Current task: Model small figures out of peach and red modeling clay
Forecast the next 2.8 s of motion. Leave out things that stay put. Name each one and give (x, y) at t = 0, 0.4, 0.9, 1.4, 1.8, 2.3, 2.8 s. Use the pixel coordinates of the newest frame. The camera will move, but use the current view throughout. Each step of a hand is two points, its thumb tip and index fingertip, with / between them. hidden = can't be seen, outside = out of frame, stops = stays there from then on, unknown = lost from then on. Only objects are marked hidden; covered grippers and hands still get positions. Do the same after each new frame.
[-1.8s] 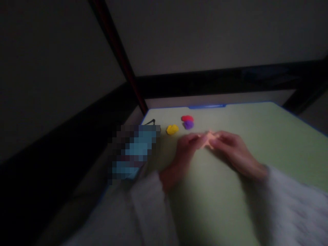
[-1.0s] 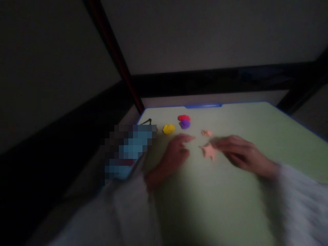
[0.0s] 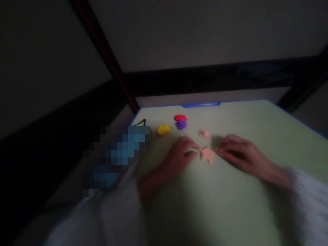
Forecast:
left hand: (194, 153)/(200, 152) (198, 156)/(204, 153) (200, 159)/(207, 164) stops
right hand: (221, 154)/(216, 155) (218, 155)/(219, 161) (214, 156)/(217, 164) (214, 157)/(214, 163) (214, 158)/(215, 163) stops

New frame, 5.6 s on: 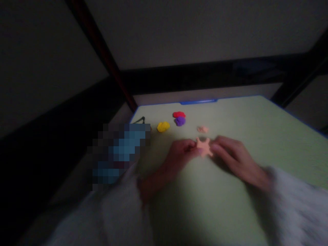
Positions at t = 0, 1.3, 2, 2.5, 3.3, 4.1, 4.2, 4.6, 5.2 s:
peach clay star-shaped figure: (204, 148) (206, 152) (205, 151) (205, 153) (205, 152) (205, 152) (205, 150) (206, 150) (207, 154)
left hand: (203, 150)/(201, 156) (206, 148)/(209, 153) (203, 146)/(208, 150) (207, 149)/(210, 154) (206, 149)/(205, 152) (205, 149)/(206, 152) (204, 148)/(204, 150) (205, 149)/(205, 152) (208, 151)/(208, 156)
right hand: (212, 147)/(215, 156) (213, 152)/(213, 157) (218, 151)/(216, 154) (214, 153)/(214, 157) (215, 154)/(212, 153) (215, 155)/(212, 156) (217, 152)/(214, 155) (213, 150)/(211, 154) (216, 156)/(217, 161)

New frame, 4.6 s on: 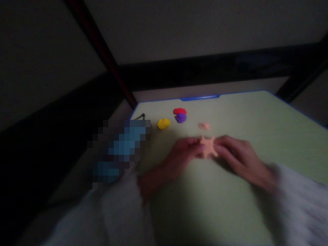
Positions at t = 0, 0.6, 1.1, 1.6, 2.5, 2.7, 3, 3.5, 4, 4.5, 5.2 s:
right hand: (215, 148)/(213, 152) (218, 154)/(219, 159) (222, 145)/(220, 154) (219, 151)/(215, 152) (220, 153)/(216, 154) (220, 150)/(216, 153) (215, 146)/(216, 155) (215, 145)/(215, 153) (215, 140)/(218, 152) (212, 142)/(215, 149) (213, 140)/(217, 153)

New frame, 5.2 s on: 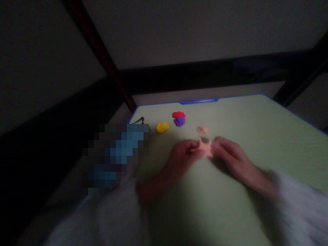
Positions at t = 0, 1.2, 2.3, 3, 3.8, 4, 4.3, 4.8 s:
peach clay star-shaped figure: (206, 148) (205, 150) (206, 150) (211, 159) (203, 149) stops
left hand: (204, 152)/(201, 155) (204, 151)/(202, 157) (204, 152)/(202, 157) (210, 162)/(207, 158) (201, 146)/(197, 148) stops
right hand: (211, 145)/(216, 157) (216, 154)/(212, 151) (219, 156)/(217, 157) (212, 152)/(213, 154) (209, 155)/(210, 157) stops

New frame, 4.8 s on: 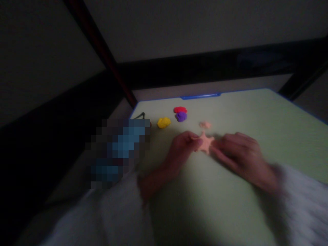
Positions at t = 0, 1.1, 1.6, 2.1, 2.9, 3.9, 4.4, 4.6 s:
right hand: (213, 150)/(214, 152) (214, 151)/(216, 153) (214, 150)/(215, 155) (213, 149)/(214, 151) (215, 147)/(218, 151) (210, 145)/(214, 154) stops

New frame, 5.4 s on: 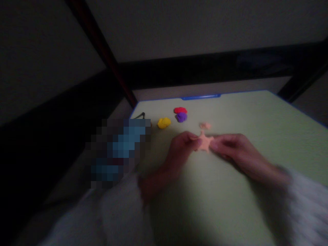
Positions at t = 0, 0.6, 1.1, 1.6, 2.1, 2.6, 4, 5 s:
peach clay star-shaped figure: (204, 142) (204, 142) (206, 139) (208, 142) (208, 148) (210, 150) (210, 149) (214, 160)
left hand: (200, 141)/(197, 143) (200, 141)/(197, 144) (201, 141)/(198, 140) (210, 152)/(205, 143) (208, 153)/(206, 146) (208, 153)/(208, 150) (208, 149)/(207, 148) (206, 159)/(211, 156)
right hand: (208, 145)/(217, 155) (209, 147)/(218, 155) (213, 149)/(211, 143) (210, 147)/(214, 144) (211, 152)/(211, 150) (212, 154)/(211, 154) (210, 153)/(208, 152) (217, 157)/(213, 139)

